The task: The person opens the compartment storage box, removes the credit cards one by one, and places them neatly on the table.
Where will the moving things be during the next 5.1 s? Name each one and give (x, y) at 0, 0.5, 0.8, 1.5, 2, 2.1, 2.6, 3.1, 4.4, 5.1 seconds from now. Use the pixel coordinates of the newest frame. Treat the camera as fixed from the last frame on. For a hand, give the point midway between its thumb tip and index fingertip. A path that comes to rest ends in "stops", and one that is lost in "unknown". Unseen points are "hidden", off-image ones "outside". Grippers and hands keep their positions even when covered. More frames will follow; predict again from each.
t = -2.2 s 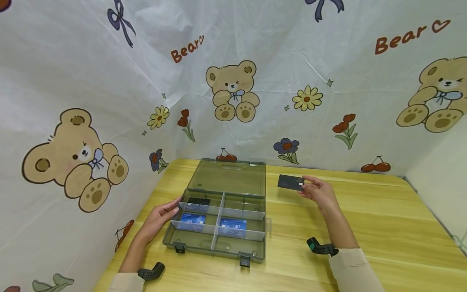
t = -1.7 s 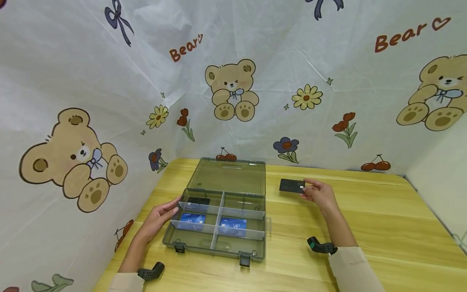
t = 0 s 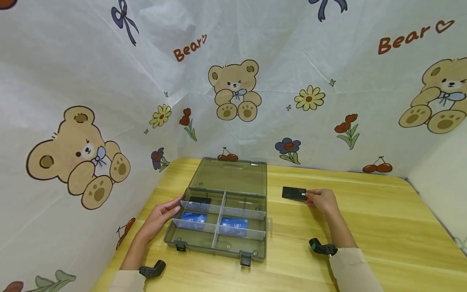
right hand: (311, 195) (312, 193) (313, 193) (314, 185) (305, 177) (301, 177) (283, 189) (269, 208) (253, 214) (250, 214)

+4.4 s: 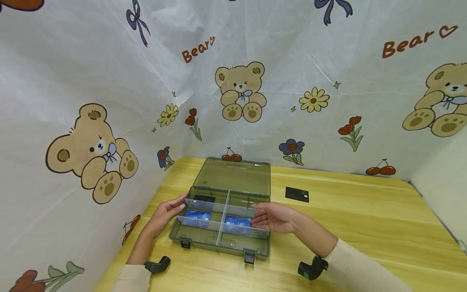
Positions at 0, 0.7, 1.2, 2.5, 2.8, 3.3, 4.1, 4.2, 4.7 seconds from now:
blue VIP card: (238, 225) (238, 225) (238, 222) (235, 217) (235, 217) (237, 214) (246, 209) (248, 208) (255, 203)
right hand: (257, 212) (255, 213) (253, 214) (244, 213) (244, 212) (249, 208) (262, 204) (263, 204) (272, 200)

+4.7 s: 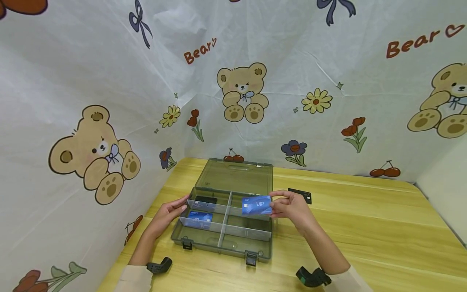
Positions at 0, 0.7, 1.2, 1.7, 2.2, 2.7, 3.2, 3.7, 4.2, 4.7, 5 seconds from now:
blue VIP card: (257, 204) (272, 197) (282, 192) (289, 189) (297, 187) (306, 185) (313, 185) (321, 188) (327, 194) (327, 198) (327, 200)
right hand: (274, 201) (288, 194) (299, 190) (306, 187) (314, 185) (322, 184) (329, 185) (337, 189) (342, 194) (344, 199) (344, 200)

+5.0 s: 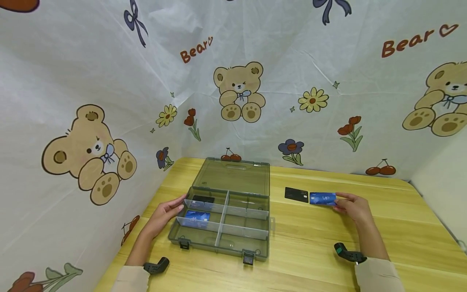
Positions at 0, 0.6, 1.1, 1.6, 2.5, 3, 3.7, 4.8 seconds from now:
right hand: (340, 198) (339, 200) (340, 199) (340, 202) (342, 200) (342, 199) (343, 194) (315, 182)

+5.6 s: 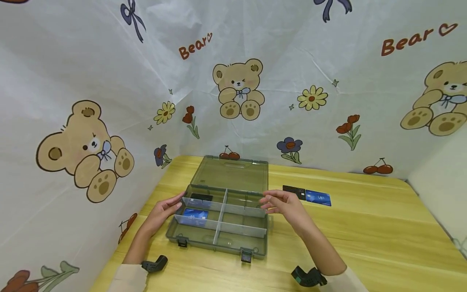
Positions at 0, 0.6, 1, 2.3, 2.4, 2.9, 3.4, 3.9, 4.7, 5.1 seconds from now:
right hand: (267, 196) (232, 200) (222, 196) (212, 201) (211, 201) (207, 203) (205, 204) (199, 206) stops

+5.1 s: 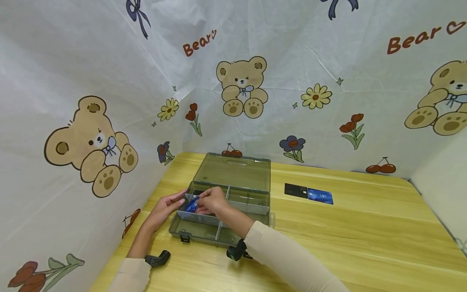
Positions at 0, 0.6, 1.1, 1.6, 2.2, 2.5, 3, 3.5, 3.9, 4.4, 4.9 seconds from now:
blue VIP card: (193, 206) (196, 202) (201, 200) (210, 200) (221, 200) (228, 201) (236, 203) (242, 205) (250, 207) (259, 208) (273, 207)
right hand: (200, 201) (206, 197) (215, 196) (225, 196) (237, 198) (244, 199) (251, 200) (259, 204) (265, 206) (277, 207) (290, 207)

